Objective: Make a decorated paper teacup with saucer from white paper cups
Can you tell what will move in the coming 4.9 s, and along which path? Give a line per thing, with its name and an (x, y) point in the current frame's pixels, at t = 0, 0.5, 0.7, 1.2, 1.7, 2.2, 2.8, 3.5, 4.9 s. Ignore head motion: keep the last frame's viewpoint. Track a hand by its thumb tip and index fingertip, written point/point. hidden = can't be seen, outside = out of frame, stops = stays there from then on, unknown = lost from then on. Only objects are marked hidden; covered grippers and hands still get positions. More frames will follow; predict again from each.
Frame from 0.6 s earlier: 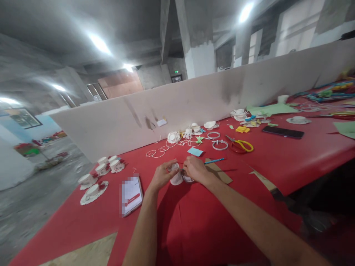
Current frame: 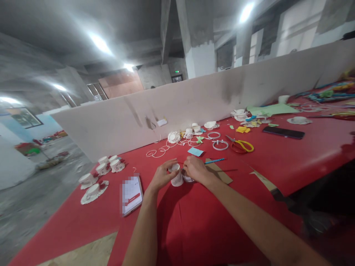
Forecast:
left hand: (178, 171)/(180, 163) (178, 169)/(179, 162) (176, 169)/(177, 162) (176, 168)/(178, 161) (176, 168)/(179, 162) (176, 169)/(178, 163) (175, 171)/(178, 164) (177, 164)/(174, 159) (178, 166)/(173, 159)

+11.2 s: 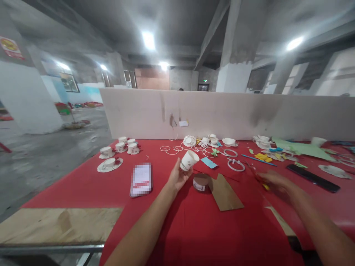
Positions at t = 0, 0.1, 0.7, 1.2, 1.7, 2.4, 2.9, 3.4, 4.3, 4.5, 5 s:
white paper cup: (189, 160) (188, 160) (191, 161) (187, 163) (182, 163) (185, 169) (181, 169) (186, 173) (185, 168) (192, 174) (198, 184)
scissors with red and yellow handles: hidden (254, 174) (224, 167) (229, 169) (224, 170) (235, 165) (233, 167) (231, 169) (229, 169) (227, 171) (226, 171)
left hand: (180, 159)/(187, 160) (180, 159)/(186, 159) (180, 156)/(187, 159) (177, 155)/(181, 158) (169, 155)/(178, 158) (177, 155)/(184, 158) (173, 155)/(179, 160) (186, 159)/(184, 157) (181, 158)/(190, 159) (188, 163)/(199, 162) (196, 171)/(207, 171)

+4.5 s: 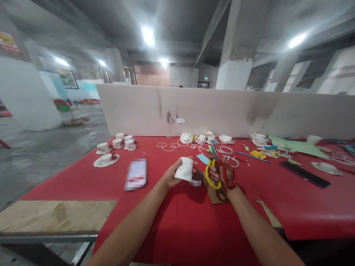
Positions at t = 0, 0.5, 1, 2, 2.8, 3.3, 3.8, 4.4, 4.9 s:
white paper cup: (185, 169) (189, 178) (186, 166) hidden (181, 165) stops
scissors with red and yellow handles: (218, 166) (217, 166) (218, 167) (217, 169) (214, 171) (217, 170) (216, 171) (225, 164) (240, 164)
left hand: (182, 158)/(192, 158) (188, 166)/(200, 166) (184, 157)/(189, 155) (190, 160)/(189, 164) (200, 168)/(198, 174) (199, 167)/(198, 173) (205, 175)/(204, 179) (197, 166)/(195, 171) (194, 148)/(196, 141)
right hand: (221, 159)/(211, 157) (220, 159)/(208, 156) (221, 160)/(209, 159) (220, 163)/(207, 161) (217, 164)/(204, 164) (220, 163)/(207, 162) (219, 165)/(206, 165) (230, 158)/(219, 156) (247, 158)/(240, 153)

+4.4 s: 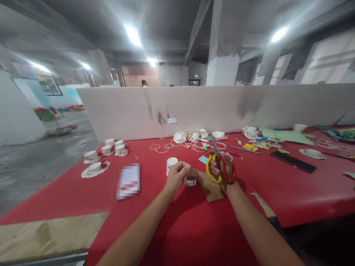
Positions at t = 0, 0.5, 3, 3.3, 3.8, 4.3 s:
white paper cup: (172, 165) (172, 165) (189, 212) (184, 212) (185, 212) (175, 161)
scissors with red and yellow handles: (218, 161) (233, 160) outside outside outside (204, 225)
left hand: (190, 167)/(189, 172) (186, 148)/(188, 140) (181, 191)/(190, 188) (176, 189)/(187, 191) (177, 190)/(187, 189) (168, 152)/(175, 149)
right hand: (223, 155)/(211, 153) (239, 153)/(232, 149) outside outside outside/(199, 258) (198, 232)/(194, 219)

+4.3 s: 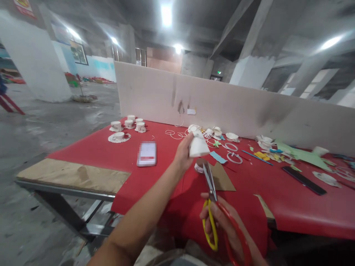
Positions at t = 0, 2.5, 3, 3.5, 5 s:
white paper cup: (199, 145) (191, 145) stops
scissors with red and yellow handles: (214, 201) (200, 160) (199, 162) stops
left hand: (192, 136)/(198, 135) (184, 136)/(194, 137) stops
right hand: (211, 203)/(203, 195) (199, 156)/(195, 164) unknown

